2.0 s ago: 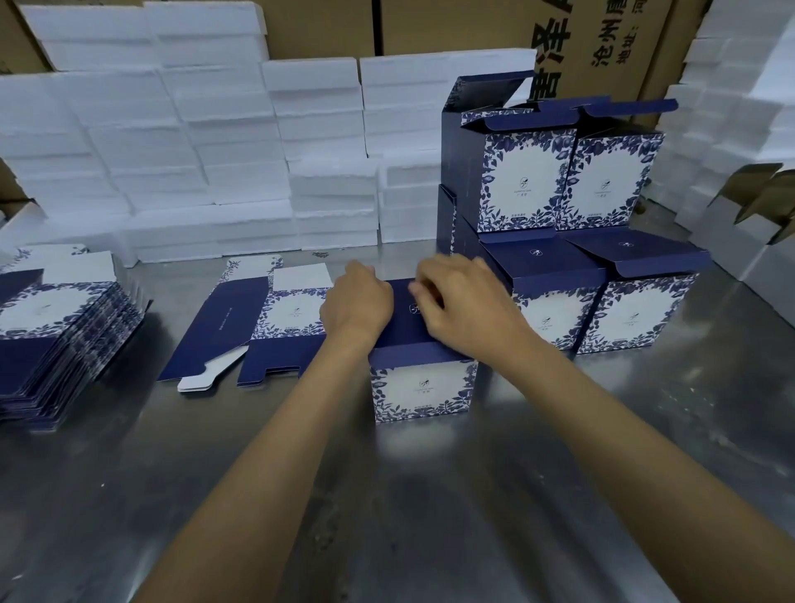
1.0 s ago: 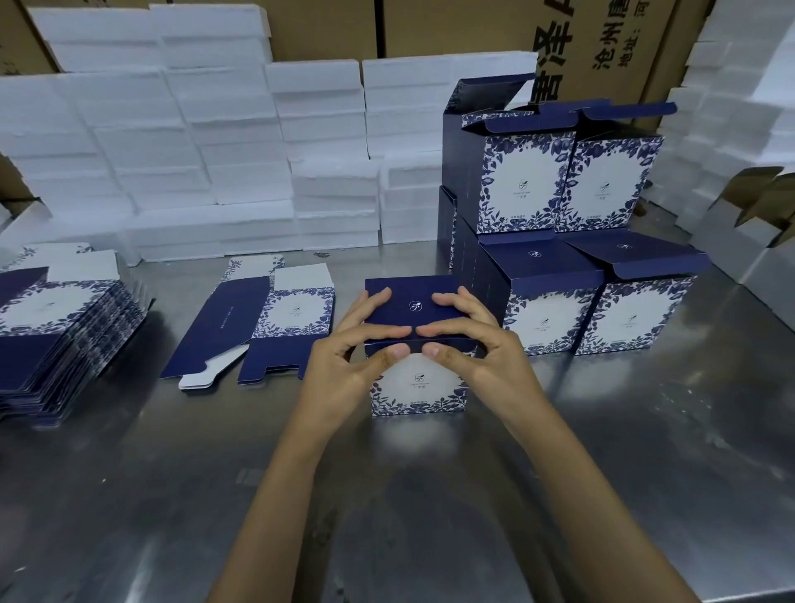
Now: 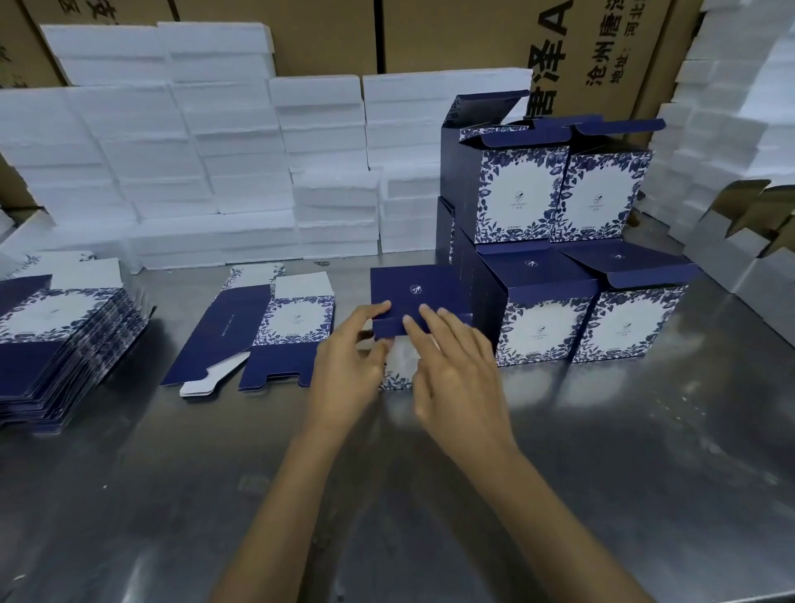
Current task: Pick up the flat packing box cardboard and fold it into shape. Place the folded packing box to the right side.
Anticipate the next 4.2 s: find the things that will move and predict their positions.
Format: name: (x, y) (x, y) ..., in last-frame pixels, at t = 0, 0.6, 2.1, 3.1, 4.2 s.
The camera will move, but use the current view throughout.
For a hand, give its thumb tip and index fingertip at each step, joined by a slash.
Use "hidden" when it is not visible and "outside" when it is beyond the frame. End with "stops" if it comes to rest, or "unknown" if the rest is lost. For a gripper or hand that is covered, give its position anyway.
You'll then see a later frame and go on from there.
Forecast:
navy floral packing box: (420, 323) (417, 231) stops
navy floral packing box: (255, 328) (255, 328) (266, 326) (367, 323) (361, 325)
left hand: (384, 340)/(392, 305) (390, 255)/(394, 233) (234, 334)/(205, 332) (350, 309)/(330, 293) (301, 303)/(298, 302)
right hand: (426, 369)/(412, 319) (405, 286)/(412, 227) (322, 336)/(338, 316) (431, 321)/(417, 327) (418, 328)/(404, 320)

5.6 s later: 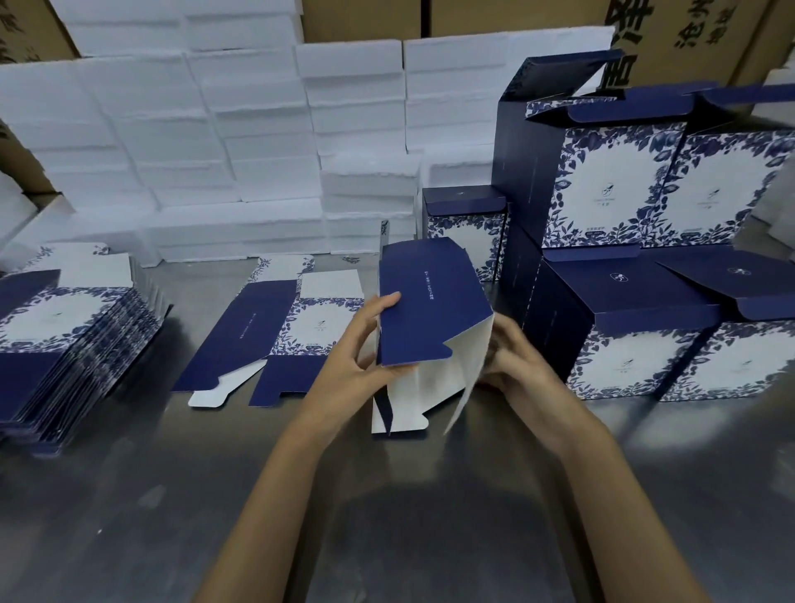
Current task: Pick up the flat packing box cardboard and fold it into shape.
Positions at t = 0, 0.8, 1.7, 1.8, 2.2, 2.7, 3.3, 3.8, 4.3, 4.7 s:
navy floral packing box: (429, 329) (415, 328) (416, 327) (415, 327) (421, 327) (421, 330) (422, 331) (414, 326) (378, 316) (379, 319)
left hand: (419, 367)/(404, 296) (406, 350)/(386, 304) (407, 350)/(388, 303) (406, 349)/(386, 303) (415, 368)/(396, 295) (412, 342)/(411, 314) (406, 341)/(408, 321) (387, 327)/(387, 301) (348, 357)/(341, 325) (305, 356)/(312, 375)
right hand: (482, 367)/(465, 316) (445, 381)/(479, 391) (449, 355)/(489, 374) (451, 345)/(487, 365) (460, 319)/(475, 312) (422, 344)/(426, 317) (437, 337)/(433, 324) (464, 314)/(473, 281) (441, 330)/(428, 296) (424, 361)/(420, 324)

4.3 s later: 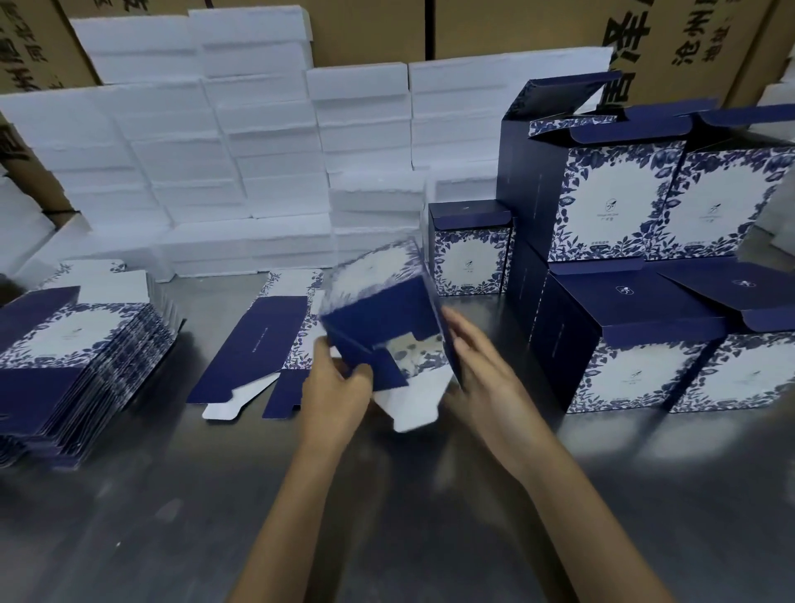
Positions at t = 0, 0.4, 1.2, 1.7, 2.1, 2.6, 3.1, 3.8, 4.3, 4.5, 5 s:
navy floral packing box: (389, 329) (390, 333) (355, 337) (355, 334) (393, 340) (413, 340) (419, 342) (423, 344) (423, 339) (418, 337) (413, 334)
left hand: (360, 370)/(353, 339) (318, 369)/(325, 388) (303, 330)/(297, 330) (286, 346)/(311, 344) (372, 330)/(348, 297) (416, 361)/(405, 325) (417, 358)/(409, 336) (404, 350)/(408, 332) (451, 410)/(424, 367) (429, 381)/(417, 361) (405, 386)/(371, 307)
right hand: (452, 344)/(438, 310) (435, 374)/(430, 337) (425, 375)/(412, 332) (428, 365)/(415, 342) (458, 345)/(447, 366) (436, 367)/(435, 317) (422, 359)/(419, 339) (439, 356)/(432, 334) (481, 329)/(462, 308) (477, 369)/(458, 318) (429, 375)/(448, 329)

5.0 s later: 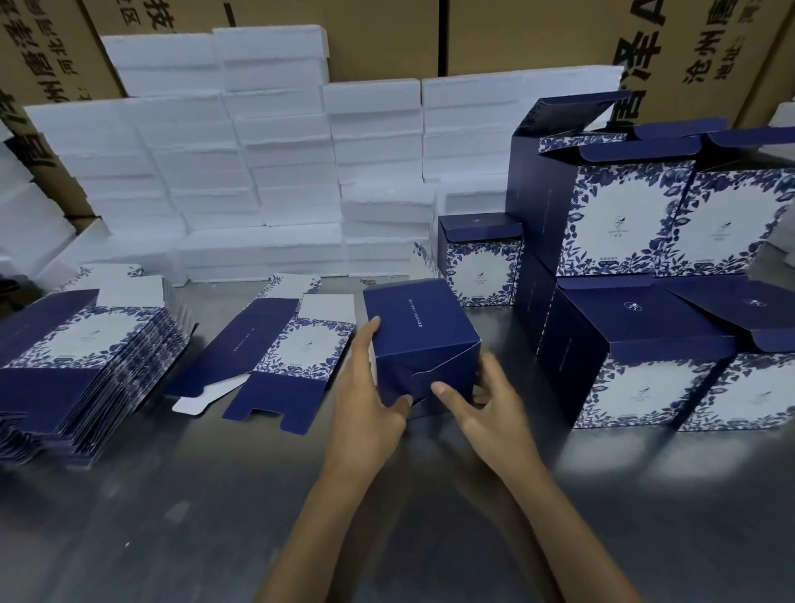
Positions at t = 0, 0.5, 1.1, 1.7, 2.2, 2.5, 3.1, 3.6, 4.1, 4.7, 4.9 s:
navy floral packing box: (421, 344) (430, 347) (417, 352) (417, 347) (437, 352) (440, 350) (442, 350) (436, 358) (433, 359) (436, 361) (441, 362)
left hand: (412, 396)/(380, 317) (426, 399)/(393, 324) (361, 341)/(350, 331) (442, 370)/(355, 288) (393, 351)/(410, 340) (394, 336)/(406, 330) (396, 315)/(378, 336) (400, 324)/(391, 323) (396, 335)/(396, 314) (397, 342)/(399, 325) (397, 340)/(399, 324)
right hand: (435, 386)/(455, 340) (449, 371)/(473, 341) (466, 356)/(463, 346) (492, 340)/(501, 319) (465, 364)/(480, 314) (476, 361)/(481, 311) (477, 362)/(488, 303) (474, 347)/(476, 306) (468, 351)/(511, 374) (464, 321)/(512, 348) (475, 322)/(501, 346)

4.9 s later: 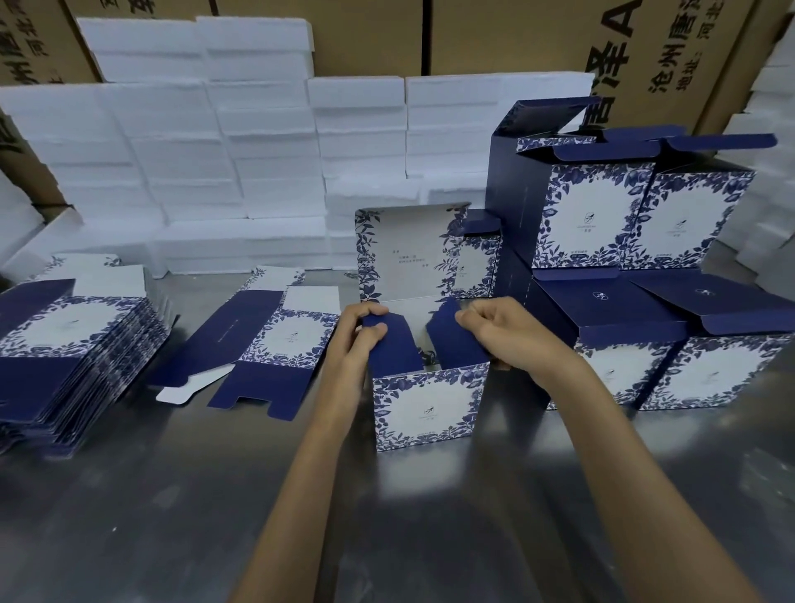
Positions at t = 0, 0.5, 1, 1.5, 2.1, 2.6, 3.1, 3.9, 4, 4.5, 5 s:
navy floral packing box: (425, 348) (432, 366) (433, 379) (435, 379) (435, 381) (435, 354) (436, 351) (438, 350) (443, 343) (482, 289) (479, 283)
left hand: (384, 326)/(385, 312) (380, 318)/(378, 297) (389, 307)/(410, 300) (396, 296)/(405, 304) (384, 293)/(391, 310) (411, 290)/(406, 285) (436, 347)/(424, 337) (415, 351)/(416, 327) (416, 350)/(409, 307) (439, 338)/(435, 315) (429, 339)/(426, 314)
right hand: (457, 311)/(481, 331) (473, 308)/(452, 294) (432, 298)/(422, 303) (430, 297)/(427, 309) (445, 294)/(446, 308) (421, 355)/(424, 320) (437, 350)/(437, 338) (453, 344)/(449, 329) (472, 343)/(456, 325) (469, 335)/(477, 273) (459, 345)/(478, 283)

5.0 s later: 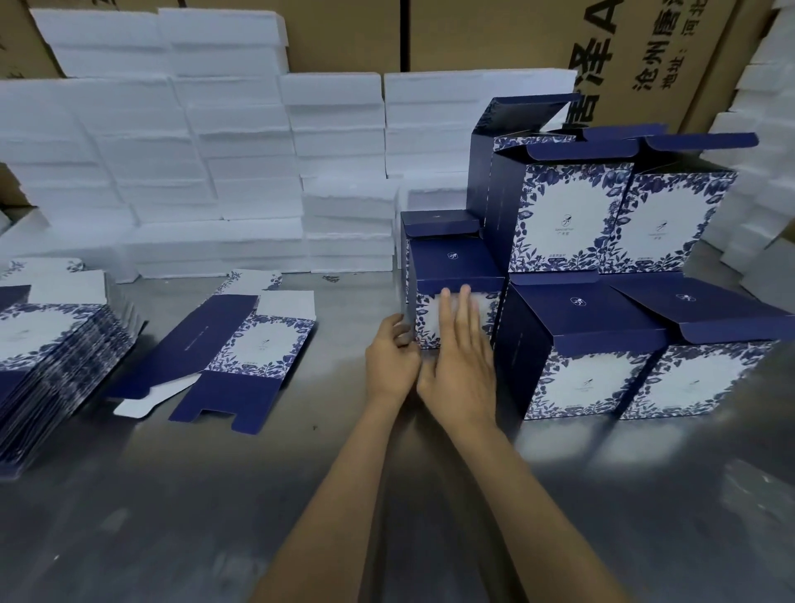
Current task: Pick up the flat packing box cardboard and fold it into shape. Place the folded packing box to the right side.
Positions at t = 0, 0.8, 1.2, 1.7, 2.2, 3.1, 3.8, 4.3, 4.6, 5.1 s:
navy floral packing box: (217, 351) (214, 355) (237, 349) (315, 339) (327, 331) (339, 368) (322, 368) (352, 350) (360, 346) (348, 354)
left hand: (405, 346)/(403, 319) (191, 366)/(153, 351) (226, 360)/(188, 346) (222, 347)/(259, 344) (282, 323)/(323, 323) (291, 372)/(285, 360) (257, 347)/(271, 364) (314, 378)/(308, 331) (355, 394)/(323, 313) (345, 373)/(312, 318)
right hand: (434, 353)/(453, 288) (293, 387)/(303, 349) (289, 368)/(299, 345) (396, 388)/(401, 341) (393, 371)/(376, 354) (409, 369)/(399, 345) (398, 368)/(387, 353) (428, 336)/(385, 334) (421, 356)/(400, 338) (372, 384)/(387, 334)

